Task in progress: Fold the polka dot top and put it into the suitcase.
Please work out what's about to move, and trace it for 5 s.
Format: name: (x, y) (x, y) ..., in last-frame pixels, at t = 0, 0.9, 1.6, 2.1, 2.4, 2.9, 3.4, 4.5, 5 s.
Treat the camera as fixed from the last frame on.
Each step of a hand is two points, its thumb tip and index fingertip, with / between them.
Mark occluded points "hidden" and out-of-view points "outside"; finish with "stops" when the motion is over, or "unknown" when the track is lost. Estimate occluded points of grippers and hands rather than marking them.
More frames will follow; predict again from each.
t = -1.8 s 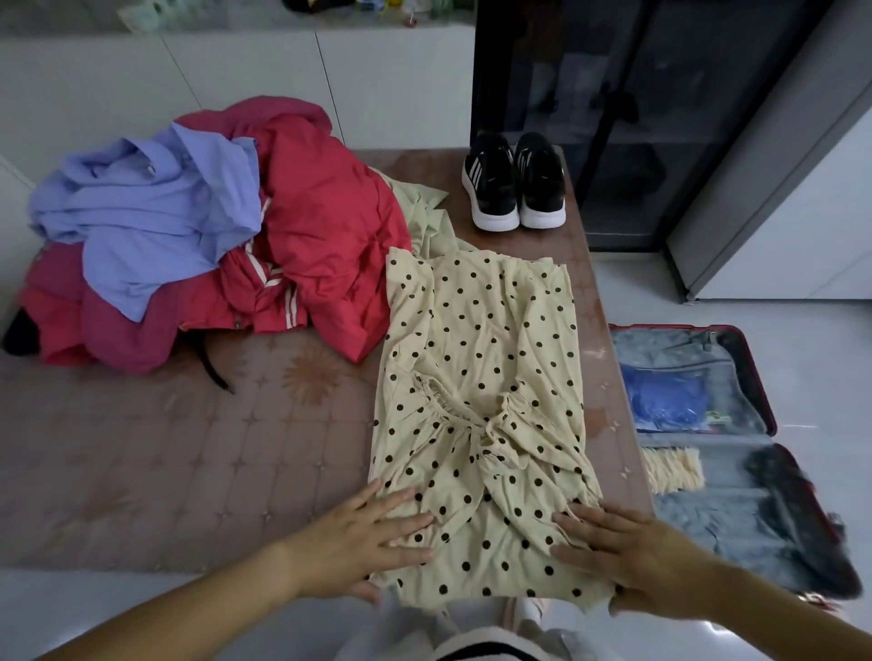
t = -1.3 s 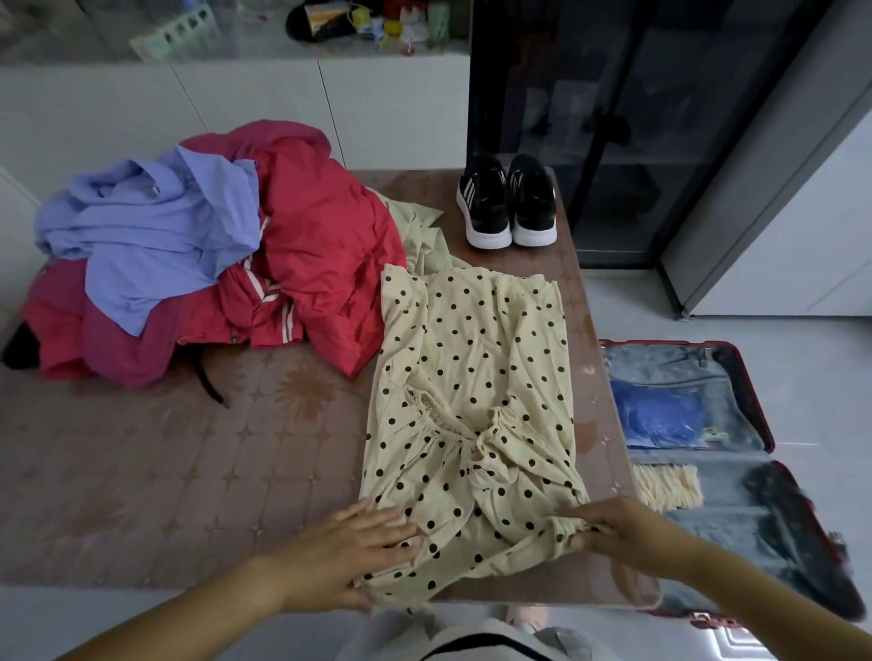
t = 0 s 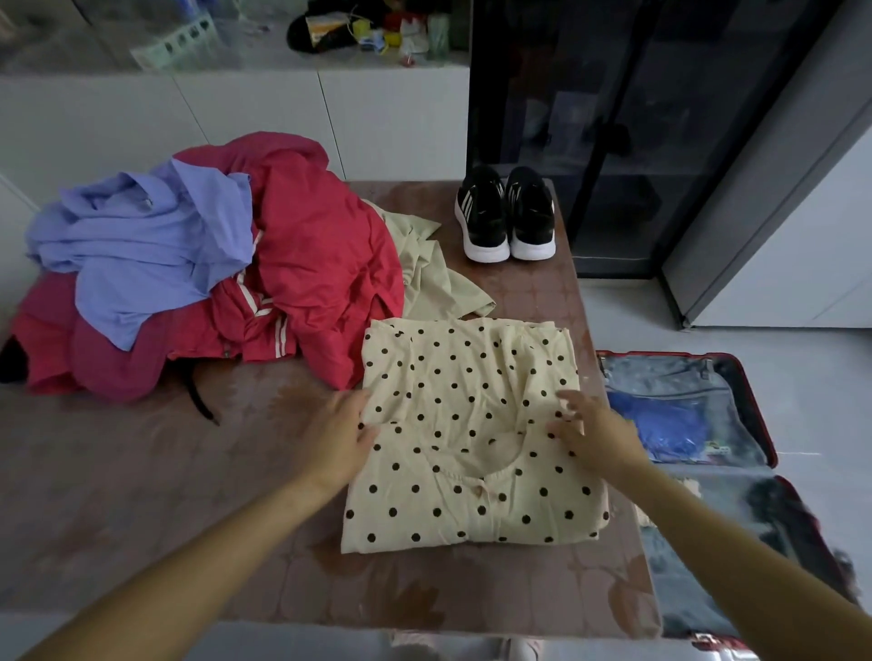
cream polka dot top: (474, 436) (471, 445) (476, 444) (474, 442) (473, 444) (483, 440) (521, 432) (532, 445) (640, 495)
left hand: (378, 426)/(373, 398) (404, 549)/(427, 505) (387, 381)/(377, 375) (445, 450)/(436, 401) (403, 435)/(367, 390) (428, 397)/(389, 334) (476, 396)/(479, 367) (516, 417)/(459, 385) (635, 461)/(598, 415)
right hand: (549, 421)/(553, 407) (566, 525)/(533, 491) (553, 386)/(558, 375) (498, 443)/(507, 393) (537, 424)/(580, 394) (535, 423)/(574, 389) (545, 414)/(543, 424) (569, 431)/(603, 420) (674, 486)/(675, 478)

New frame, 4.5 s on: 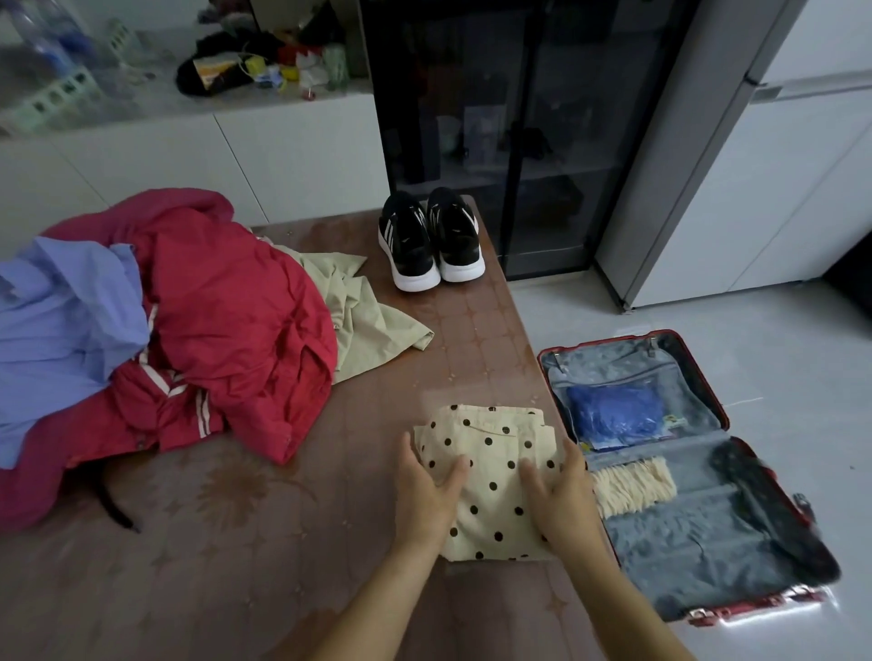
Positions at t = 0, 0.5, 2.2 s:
cream polka dot top: (490, 480) (604, 514) (631, 542)
left hand: (469, 455)/(407, 429) (592, 482)/(550, 436) (639, 520)/(626, 496)
right hand: (524, 459)/(557, 438) (635, 498)/(634, 488) (629, 549)/(631, 558)

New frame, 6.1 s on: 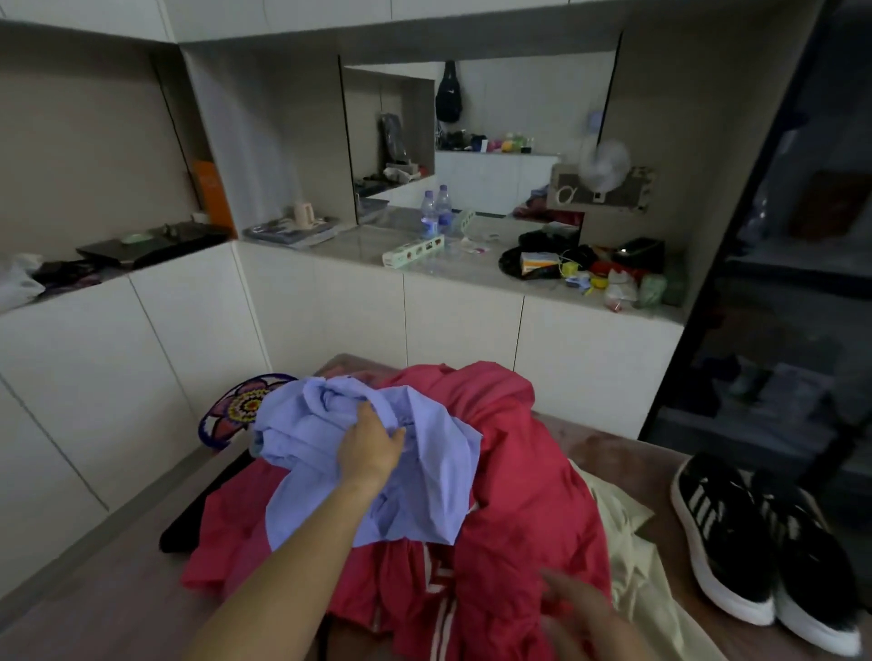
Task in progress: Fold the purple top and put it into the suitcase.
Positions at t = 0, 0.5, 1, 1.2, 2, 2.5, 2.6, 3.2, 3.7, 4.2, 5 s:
purple polo top: hidden (414, 542) outside outside outside outside outside outside hidden outside outside

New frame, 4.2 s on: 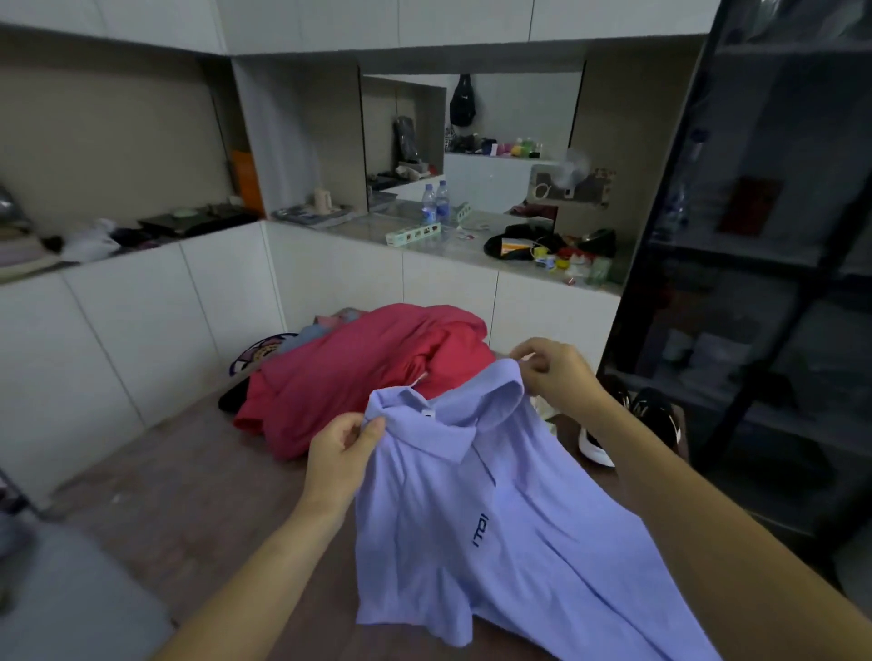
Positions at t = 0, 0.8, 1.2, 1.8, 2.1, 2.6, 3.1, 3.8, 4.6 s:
purple polo top: (525, 532) (427, 559) (458, 583) (468, 596) (469, 601) (476, 602) (465, 587) (452, 565) (467, 567)
left hand: (386, 418)/(371, 443) (276, 548)/(262, 585) (325, 535)/(312, 523) (414, 604)/(422, 546) (407, 537)/(393, 525) (405, 476)/(402, 461) (376, 492)/(368, 490) (373, 488)/(357, 473) outside/(378, 640)
right hand: (522, 374)/(513, 370) (373, 452)/(369, 446) (405, 482)/(400, 474) outside/(555, 659) outside/(723, 656) (565, 528)/(564, 546) (490, 486)/(489, 488) (490, 483)/(493, 459) outside/(593, 643)

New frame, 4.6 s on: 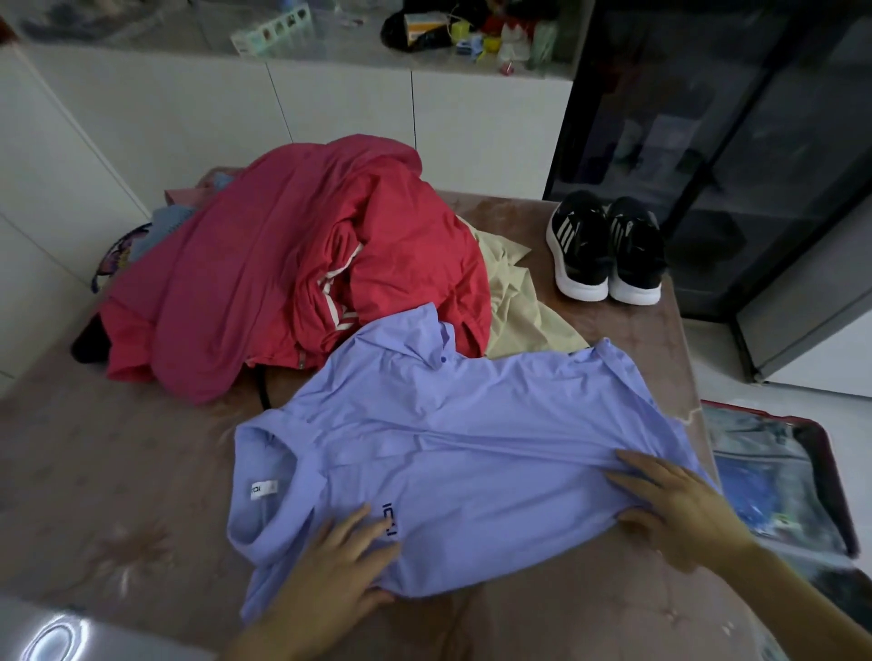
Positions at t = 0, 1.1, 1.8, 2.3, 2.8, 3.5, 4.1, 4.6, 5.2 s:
purple polo top: (470, 457) (523, 534) (523, 518) (519, 509) (520, 507) (518, 499) (517, 504) (512, 496) (506, 494)
left hand: (391, 601)/(396, 558) (429, 374)/(420, 355) (431, 345)/(423, 324) (591, 428)/(588, 396) (580, 399)/(563, 402) (571, 411)/(557, 416) (565, 413)/(544, 419) (547, 386)/(545, 371) (396, 332)/(384, 329)
right hand: (622, 517)/(608, 483) (686, 459)/(698, 446) (696, 429)/(680, 417) (678, 428)/(661, 411) (709, 417)/(692, 412) (672, 401)/(660, 398) (668, 395)/(668, 411) (691, 398)/(694, 374) (658, 393)/(652, 393)

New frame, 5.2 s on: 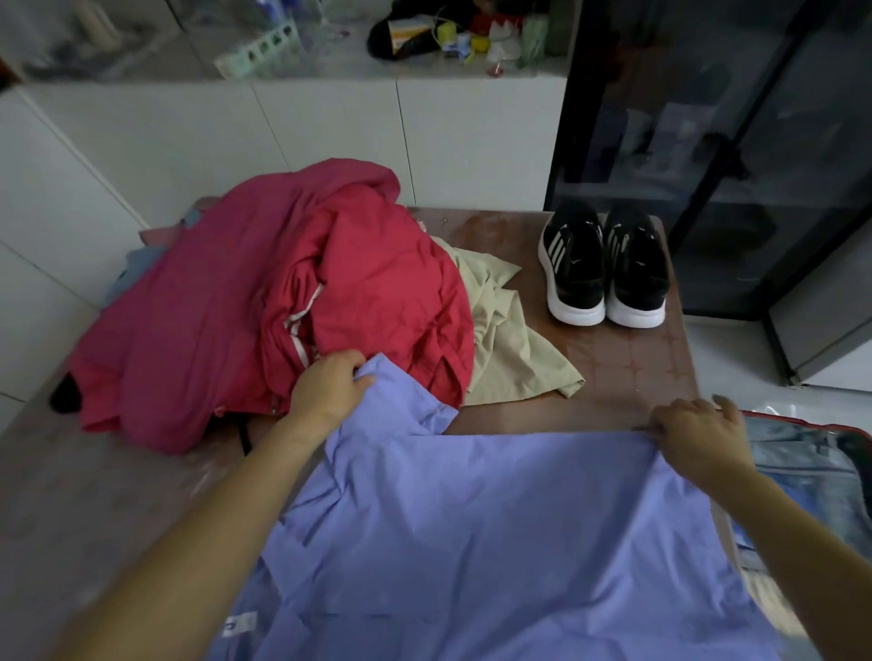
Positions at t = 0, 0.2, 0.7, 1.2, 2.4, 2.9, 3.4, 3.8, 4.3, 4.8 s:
purple polo top: (490, 552) (495, 542) (461, 544) (485, 577) (501, 588) (510, 590) (515, 592) (489, 592) (476, 569) (474, 594)
left hand: (370, 373)/(357, 371) (379, 349)/(372, 349) (394, 369)/(383, 356) (400, 606)/(403, 581) (318, 439)/(312, 438) outside/(364, 613) outside outside outside/(339, 625) outside
right hand: (664, 429)/(658, 428) (687, 425)/(673, 412) (421, 376)/(438, 371) (524, 550)/(519, 541) (698, 434)/(707, 444) (694, 597)/(696, 559) outside outside outside/(438, 625) (442, 626)/outside

